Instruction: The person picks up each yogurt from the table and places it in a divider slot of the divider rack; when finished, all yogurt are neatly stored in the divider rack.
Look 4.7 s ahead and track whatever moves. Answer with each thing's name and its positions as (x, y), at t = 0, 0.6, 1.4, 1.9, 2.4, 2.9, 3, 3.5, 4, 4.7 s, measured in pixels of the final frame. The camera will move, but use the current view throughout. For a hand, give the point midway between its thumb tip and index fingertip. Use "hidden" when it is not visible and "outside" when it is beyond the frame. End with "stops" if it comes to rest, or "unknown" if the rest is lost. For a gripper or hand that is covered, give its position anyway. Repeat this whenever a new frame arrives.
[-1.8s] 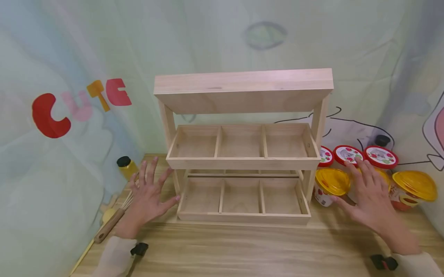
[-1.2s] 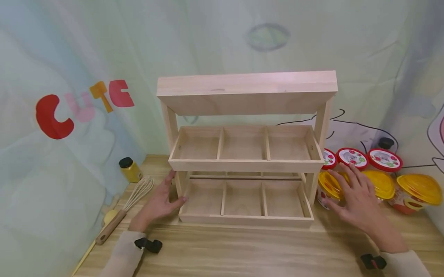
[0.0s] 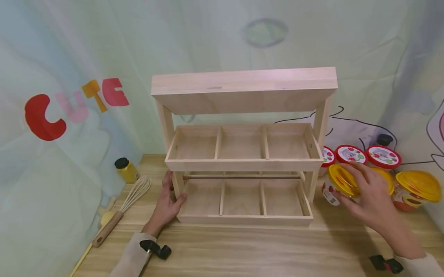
yellow-lidded strawberry yogurt cup: (341, 183) (335, 189) (295, 199) (269, 200) (255, 199) (233, 197) (229, 197) (214, 196) (206, 195) (206, 191)
left hand: (172, 180) (172, 181) (172, 181) (173, 184) (173, 188) (172, 189) (173, 190) (174, 192) (174, 196) (176, 202)
right hand: (327, 182) (322, 189) (283, 198) (257, 200) (243, 198) (222, 198) (218, 198) (203, 199) (196, 198) (194, 189)

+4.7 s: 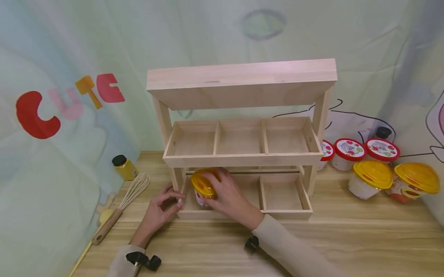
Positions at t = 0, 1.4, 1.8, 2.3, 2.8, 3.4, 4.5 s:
right hand: (193, 186) (258, 185) (287, 180) (314, 179) (352, 173) (351, 174) (356, 175)

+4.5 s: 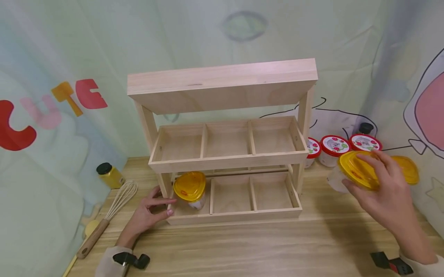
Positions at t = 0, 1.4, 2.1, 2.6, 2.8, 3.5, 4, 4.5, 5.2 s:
yellow-lidded white yogurt cup: (354, 173) (301, 186) (273, 190) (262, 191) (258, 190) (241, 189) (236, 190) stops
right hand: (341, 172) (288, 187) (261, 192) (249, 193) (246, 191) (228, 190) (223, 193) (229, 192) (255, 197)

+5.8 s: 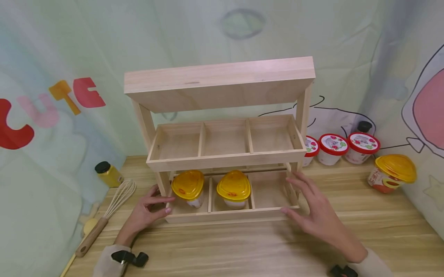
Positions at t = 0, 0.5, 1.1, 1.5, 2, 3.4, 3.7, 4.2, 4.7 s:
yellow-lidded peach yogurt cup: (392, 173) (392, 173) (392, 173) (392, 173) (392, 173) (387, 170) (386, 170) (385, 170) (377, 168)
right hand: (275, 194) (294, 189) (321, 178) (333, 176) (351, 170) (369, 160) (369, 165) (370, 165) (362, 163)

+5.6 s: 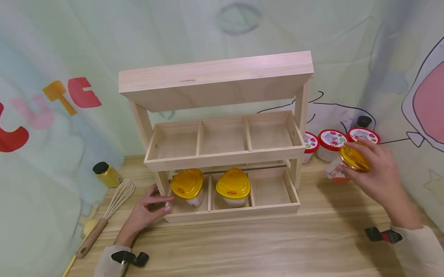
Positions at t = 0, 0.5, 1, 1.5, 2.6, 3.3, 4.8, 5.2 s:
yellow-lidded peach yogurt cup: (348, 163) (340, 166) (327, 173) (312, 177) (280, 185) (275, 180) stops
right hand: (333, 158) (326, 162) (313, 170) (297, 172) (271, 184) (257, 183) (280, 178) (292, 171)

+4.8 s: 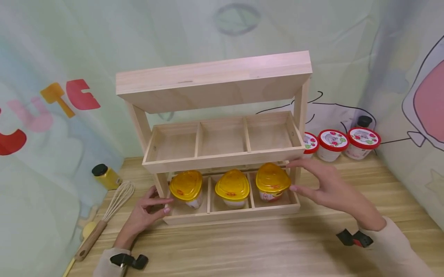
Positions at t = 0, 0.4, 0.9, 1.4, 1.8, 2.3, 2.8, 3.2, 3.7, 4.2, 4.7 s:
red-lidded yogurt cup: (310, 145) (310, 145) (310, 145) (310, 145) (309, 145) (306, 147) (306, 145) (306, 143) (307, 141) (310, 137) (313, 130)
right hand: (279, 179) (291, 172) (300, 156) (293, 145) (290, 142) (289, 147) (287, 146) (287, 145) (287, 145) (290, 137) (294, 130)

